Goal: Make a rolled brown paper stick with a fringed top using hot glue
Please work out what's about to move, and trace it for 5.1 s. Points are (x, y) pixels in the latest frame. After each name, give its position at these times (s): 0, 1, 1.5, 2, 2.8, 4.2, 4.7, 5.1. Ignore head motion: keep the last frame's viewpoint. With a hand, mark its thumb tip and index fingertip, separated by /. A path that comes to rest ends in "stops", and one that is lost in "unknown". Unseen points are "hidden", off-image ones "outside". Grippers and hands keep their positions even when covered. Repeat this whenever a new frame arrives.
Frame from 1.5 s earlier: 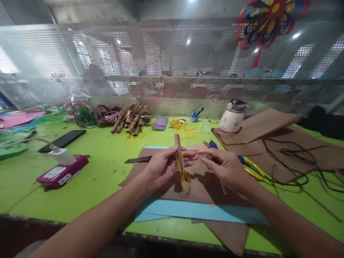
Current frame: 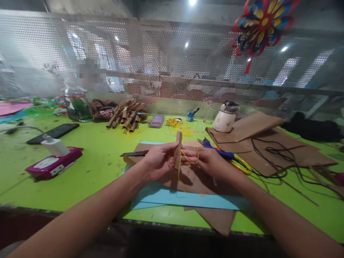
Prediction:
blue hot glue gun: (212, 148) (210, 150) (224, 131) (199, 137) (204, 138) (203, 144) stops
yellow string: (187, 159) (189, 163) (189, 163) (186, 166) (188, 167) (188, 173) stops
left hand: (178, 145)/(186, 149) (176, 144)/(185, 147) (175, 146)/(185, 150) (176, 148)/(185, 149) (177, 151)/(186, 158) stops

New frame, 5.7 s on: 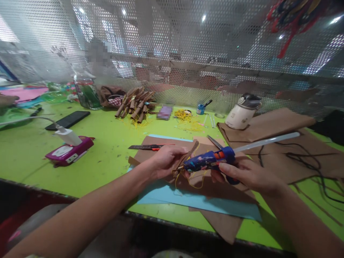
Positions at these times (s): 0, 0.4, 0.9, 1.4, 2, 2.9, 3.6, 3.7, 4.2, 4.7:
folded brown paper stick: (185, 158) (185, 159) (186, 159) (185, 158) (186, 157) (185, 157) (185, 148) stops
blue hot glue gun: (214, 159) (217, 157) (219, 155) (215, 162) (216, 162) (235, 136) (221, 149) (226, 149) stops
yellow string: (192, 179) (193, 179) (194, 179) (192, 180) (191, 181) (199, 167) (197, 166) (195, 164) (189, 175) (189, 174)
left hand: (189, 152)/(192, 159) (188, 152)/(195, 160) (188, 152)/(194, 161) (188, 152)/(193, 158) (188, 152)/(194, 157) (187, 150)/(192, 156) (187, 144)/(189, 147) (187, 144)/(189, 146) (189, 143)/(193, 144) (187, 143)/(189, 144)
right hand: (217, 167)/(220, 183) (220, 165)/(224, 181) (222, 163)/(225, 178) (219, 168)/(222, 184) (220, 170)/(222, 185) (234, 144)/(229, 155) (218, 145)/(215, 143) (202, 152)/(199, 152) (187, 159)/(187, 165) (190, 161)/(187, 165)

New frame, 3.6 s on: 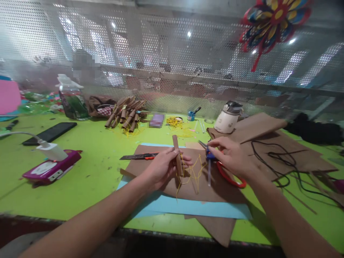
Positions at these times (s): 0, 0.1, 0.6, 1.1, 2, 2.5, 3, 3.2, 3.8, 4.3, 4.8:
yellow string: (191, 172) (189, 171) (183, 181) (184, 181) (184, 182) (184, 180) (182, 183) (182, 182) (180, 181) (181, 180) (197, 160)
right hand: (209, 150)/(206, 148) (195, 158)/(192, 158) (181, 166)/(181, 172) (184, 168)/(181, 172) (185, 169)/(182, 172) (184, 163)/(183, 171) (183, 170)/(178, 171) (183, 169)/(179, 170) (181, 170)/(177, 172) (182, 171)/(178, 172) (183, 178)/(184, 185)

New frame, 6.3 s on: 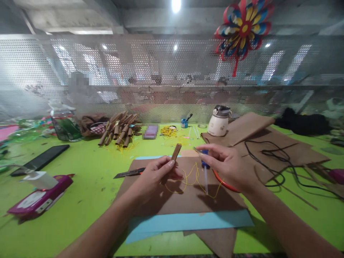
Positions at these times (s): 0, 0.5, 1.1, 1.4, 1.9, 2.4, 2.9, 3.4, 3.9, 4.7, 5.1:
folded brown paper stick: (171, 163) (169, 159) (171, 158) (172, 160) (172, 161) (170, 165) (169, 164) (177, 168) (180, 158) (166, 166) (175, 173)
yellow string: (192, 177) (191, 175) (183, 171) (182, 172) (181, 174) (178, 178) (180, 175) (190, 175) (189, 174) (175, 197) (195, 181)
left hand: (176, 163)/(180, 169) (171, 163)/(175, 163) (178, 162)/(177, 165) (174, 162)/(178, 164) (177, 165)/(176, 162) (176, 166)/(172, 161) (175, 167)/(175, 162) (184, 179)/(189, 178) (169, 160)/(171, 155) (169, 157)/(177, 160) (185, 172)/(185, 178)
right hand: (201, 157)/(196, 150) (203, 161)/(201, 167) (184, 175)/(182, 183) (176, 184)/(174, 195) (175, 188)/(180, 202) (172, 192)/(179, 208) (174, 190)/(177, 204) (202, 156)/(197, 141) (194, 164)/(191, 165) (182, 176)/(181, 178) (192, 163)/(193, 163)

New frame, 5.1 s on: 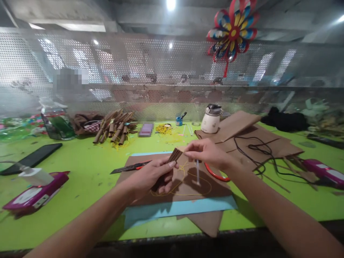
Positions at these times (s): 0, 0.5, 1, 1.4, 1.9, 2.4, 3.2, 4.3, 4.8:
folded brown paper stick: (169, 166) (168, 170) (173, 174) (175, 175) (177, 177) (174, 175) (168, 173) (180, 185) (181, 186)
yellow string: (187, 172) (187, 167) (188, 171) (189, 169) (192, 171) (196, 169) (184, 175) (193, 173) (194, 173)
left hand: (177, 164)/(178, 170) (174, 169)/(169, 179) (178, 176)/(175, 188) (180, 179)/(181, 188) (181, 181)/(187, 190) (178, 179)/(177, 190) (169, 177)/(164, 186) (182, 190)/(192, 190) (184, 190)/(193, 193)
right hand: (184, 156)/(185, 156) (205, 145)/(205, 159) (201, 142)/(204, 155) (201, 139)/(206, 152) (204, 137)/(209, 148) (221, 135)/(229, 148) (194, 154)/(196, 161) (210, 136)/(214, 149) (213, 134)/(218, 149)

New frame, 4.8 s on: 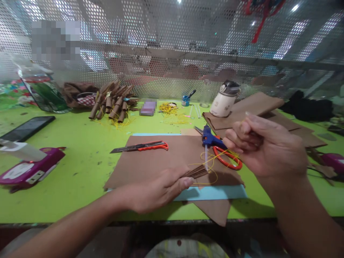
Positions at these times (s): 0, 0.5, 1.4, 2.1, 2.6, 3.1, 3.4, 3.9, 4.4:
folded brown paper stick: (191, 175) (191, 176) (155, 141) (161, 133) (153, 134) (148, 133) (151, 133) (147, 133) (145, 133)
yellow string: (210, 163) (209, 163) (189, 172) (169, 167) (152, 178) (155, 204) (153, 175) (149, 180) (154, 204)
left hand: (195, 181)/(203, 182) (194, 183)/(197, 188) (158, 132)/(161, 135) (162, 126)/(165, 125) (158, 127)/(162, 127) (152, 124)/(155, 125) (154, 124)/(159, 124) (152, 126)/(152, 128) (149, 124)/(150, 127)
right hand: (245, 116)/(251, 137) (250, 113)/(258, 134) (219, 121)/(217, 124) (162, 179)/(169, 189) (153, 209)/(161, 220) outside (157, 174)/(153, 169) (158, 214)/(159, 218) outside

